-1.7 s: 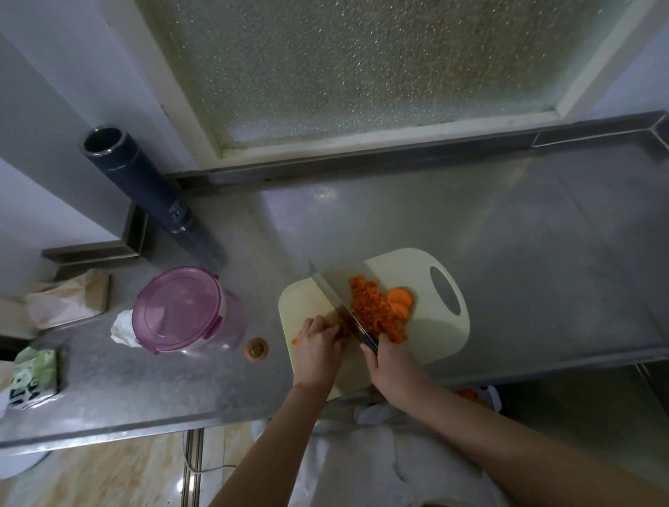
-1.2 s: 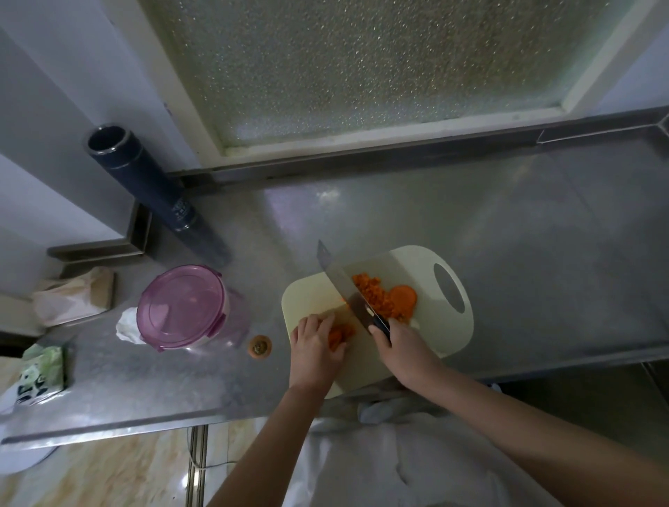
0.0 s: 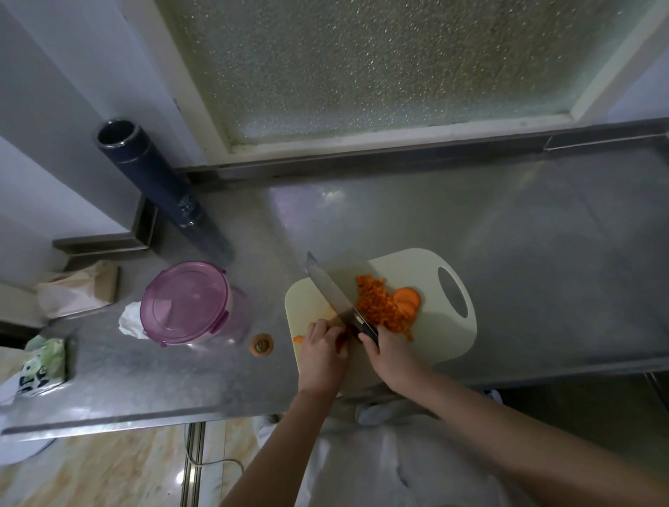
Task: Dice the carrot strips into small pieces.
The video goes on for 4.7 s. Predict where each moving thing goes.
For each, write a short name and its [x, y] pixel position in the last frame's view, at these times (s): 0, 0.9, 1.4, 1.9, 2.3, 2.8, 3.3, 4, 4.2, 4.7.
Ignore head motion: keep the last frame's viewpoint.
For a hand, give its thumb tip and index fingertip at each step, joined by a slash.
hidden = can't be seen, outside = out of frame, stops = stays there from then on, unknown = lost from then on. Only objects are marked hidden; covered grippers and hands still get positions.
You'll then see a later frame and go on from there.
kitchen knife with black handle: [341, 301] [356, 299] [361, 297] [359, 308] [352, 302] [358, 297] [354, 306] [351, 297] [353, 296] [358, 294]
bunch of carrot strips: [339, 337] [343, 335] [354, 332] [353, 332] [354, 331] [350, 328] [347, 330] stops
left hand: [343, 349]/[344, 336] [338, 337]/[327, 306] [361, 345]/[347, 324] [357, 352]/[350, 336] [358, 347]/[353, 334] [357, 333]/[350, 323] [345, 336]/[342, 325] [345, 336]/[343, 328] [354, 330]/[343, 309] [352, 340]/[342, 322]
right hand: [359, 329]/[369, 336] [378, 331]/[386, 347] [383, 331]/[392, 348] [379, 340]/[389, 346] [372, 333]/[382, 340] [380, 329]/[390, 345] [374, 336]/[385, 352] [370, 330]/[375, 335] [375, 329]/[380, 341] [378, 324]/[390, 346]

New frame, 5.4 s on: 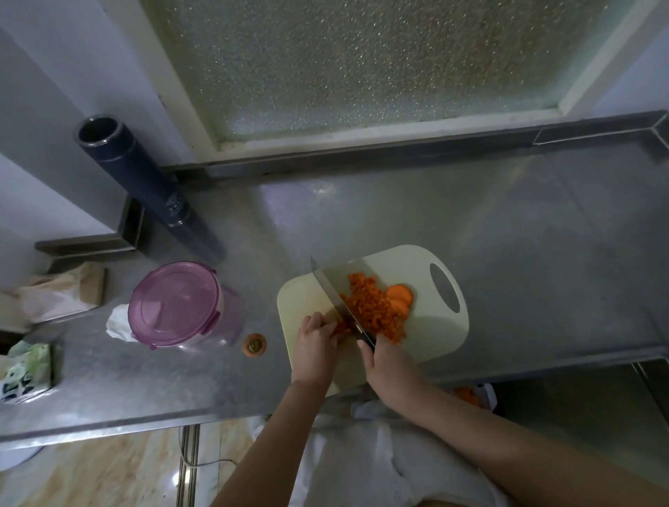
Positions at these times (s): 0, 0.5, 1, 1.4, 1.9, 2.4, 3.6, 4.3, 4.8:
kitchen knife with black handle: [341, 305] [338, 294] [345, 291] [343, 311] [332, 309] [352, 292] [345, 305] [351, 285] [345, 299]
left hand: [332, 337]/[338, 333] [338, 333]/[339, 325] [334, 340]/[332, 314] [330, 362]/[331, 332] [333, 359]/[331, 331] [335, 350]/[330, 326] [337, 347]/[332, 317] [338, 351]/[331, 320] [339, 346]/[331, 320]
right hand: [360, 336]/[367, 347] [360, 321]/[368, 332] [369, 320]/[376, 338] [364, 335]/[371, 347] [346, 332]/[358, 334] [372, 318]/[376, 331] [362, 336]/[371, 343] [371, 311]/[374, 330] [368, 323]/[374, 341]

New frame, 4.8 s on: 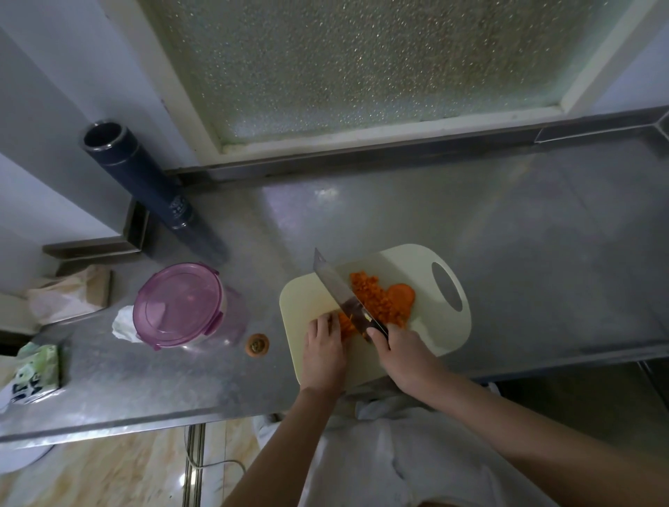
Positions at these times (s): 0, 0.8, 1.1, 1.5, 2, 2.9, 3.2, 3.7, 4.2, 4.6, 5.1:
kitchen knife with black handle: [346, 299] [341, 300] [339, 293] [347, 285] [350, 299] [341, 307] [339, 301] [349, 298] [345, 310] [339, 308] [338, 308]
left hand: [341, 345]/[333, 320] [340, 350]/[336, 320] [339, 340]/[336, 321] [343, 338]/[335, 325] [342, 332]/[336, 316] [331, 346]/[336, 342] [332, 348]/[338, 336] [341, 332]/[339, 324] [325, 348]/[332, 332] [330, 346]/[333, 342] [328, 356]/[333, 345]
right hand: [369, 322]/[375, 340] [358, 328]/[368, 339] [360, 317]/[368, 328] [377, 303]/[381, 340] [371, 321]/[387, 362] [356, 332]/[375, 367] [356, 324]/[370, 359] [368, 321]/[389, 354] [364, 330]/[389, 366] [359, 331]/[375, 366] [357, 333]/[375, 366]

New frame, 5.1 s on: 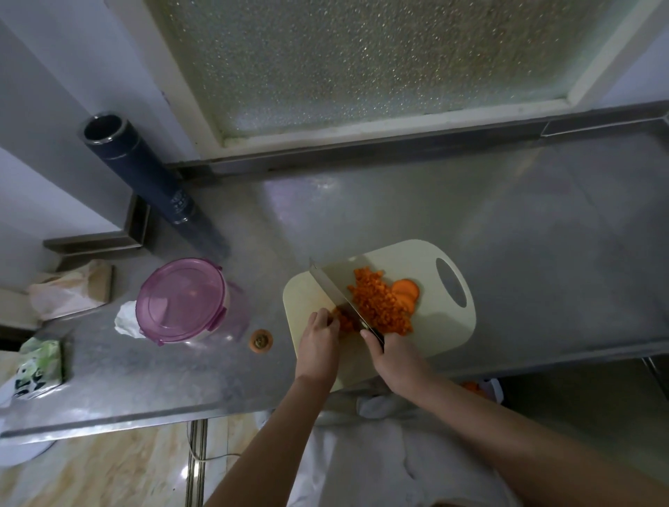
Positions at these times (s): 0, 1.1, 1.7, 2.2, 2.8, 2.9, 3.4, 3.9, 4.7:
kitchen knife with black handle: [343, 303] [347, 289] [350, 296] [345, 304] [334, 305] [333, 301] [353, 288] [355, 288] [345, 300]
left hand: [332, 351]/[337, 340] [332, 328]/[338, 313] [341, 327]/[338, 309] [336, 329]/[341, 321] [332, 327]/[342, 318] [337, 324]/[343, 317] [342, 323]/[347, 315] [343, 323]/[343, 316] [336, 325]/[344, 317]
right hand: [361, 329]/[380, 362] [368, 312]/[382, 348] [372, 319]/[397, 353] [366, 324]/[390, 358] [349, 324]/[369, 352] [351, 319]/[369, 348] [373, 309]/[381, 342] [378, 311]/[399, 345] [366, 325]/[383, 358]

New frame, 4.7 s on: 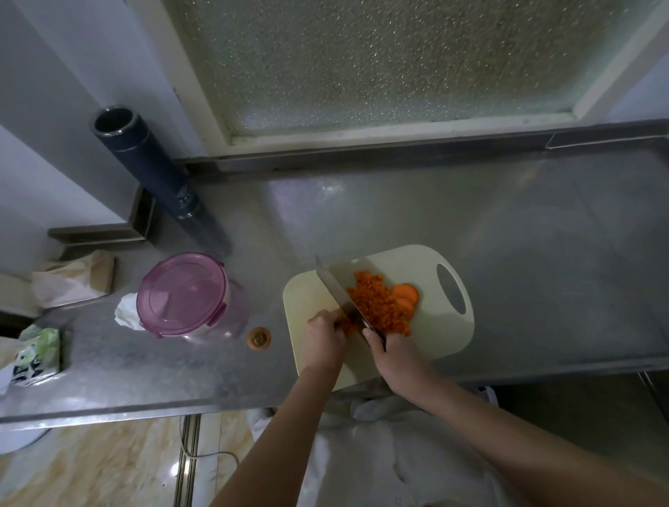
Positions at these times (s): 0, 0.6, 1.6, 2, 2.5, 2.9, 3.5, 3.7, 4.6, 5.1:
kitchen knife with black handle: [345, 301] [341, 292] [343, 304] [341, 304] [358, 282] [408, 259] [437, 256] [437, 257] [424, 267] [426, 266]
stack of round carrot slices: [405, 296] [405, 296] [405, 296] [405, 296] [405, 296] [408, 294] [414, 292] [414, 293] [334, 301] [339, 304]
left hand: [334, 326]/[343, 318] [338, 323]/[347, 316] [335, 329]/[340, 322] [334, 333]/[341, 327] [348, 327]/[342, 327] [344, 314]/[344, 300] [405, 305]/[413, 273] [406, 301]/[408, 279] [333, 301]/[329, 299] [357, 296]/[357, 282]
right hand: [365, 327]/[380, 361] [362, 314]/[379, 345] [365, 328]/[381, 362] [357, 328]/[373, 360] [380, 308]/[391, 342] [426, 290]/[436, 327] [446, 287]/[453, 320] [447, 291]/[444, 322] [437, 300]/[448, 333] [437, 299]/[447, 331]

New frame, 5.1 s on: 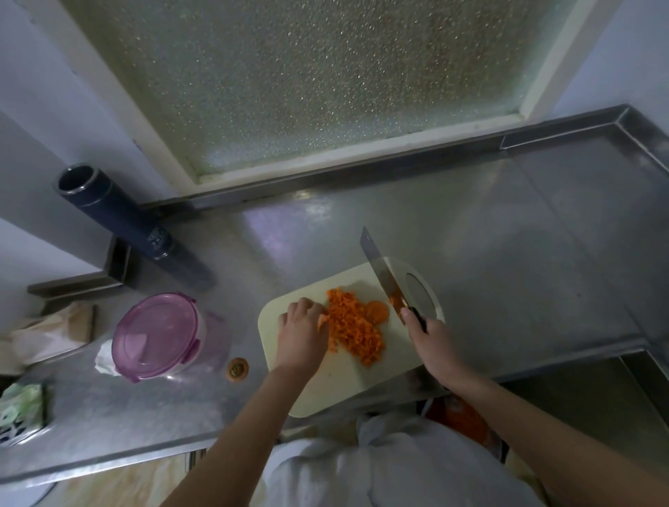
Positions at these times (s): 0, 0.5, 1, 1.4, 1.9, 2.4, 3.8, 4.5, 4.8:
kitchen knife with black handle: [387, 279] [404, 280] [374, 283] [341, 304] [333, 309] [321, 316] [329, 318] [322, 316] [318, 314]
stack of round carrot slices: [300, 328] [301, 332] [301, 332] [299, 337] [292, 337] [296, 336] [322, 338] stops
single round carrot slice: [376, 312] [381, 313] [302, 310] [299, 331] [292, 332] [294, 333] [322, 334] stops
left hand: [326, 316]/[326, 302] [375, 304]/[378, 287] [299, 299]/[298, 295] [306, 340]/[298, 336] [310, 354]/[305, 353] [290, 328]/[278, 316] [318, 333]/[306, 329] [318, 333]/[311, 330] [318, 335]/[312, 330]
right hand: [401, 310]/[414, 341] [415, 311]/[418, 342] [390, 319]/[404, 351] [360, 338]/[375, 371] [352, 343]/[370, 376] [340, 344]/[359, 377] [347, 342]/[355, 366] [341, 334]/[362, 371] [337, 335]/[358, 369]

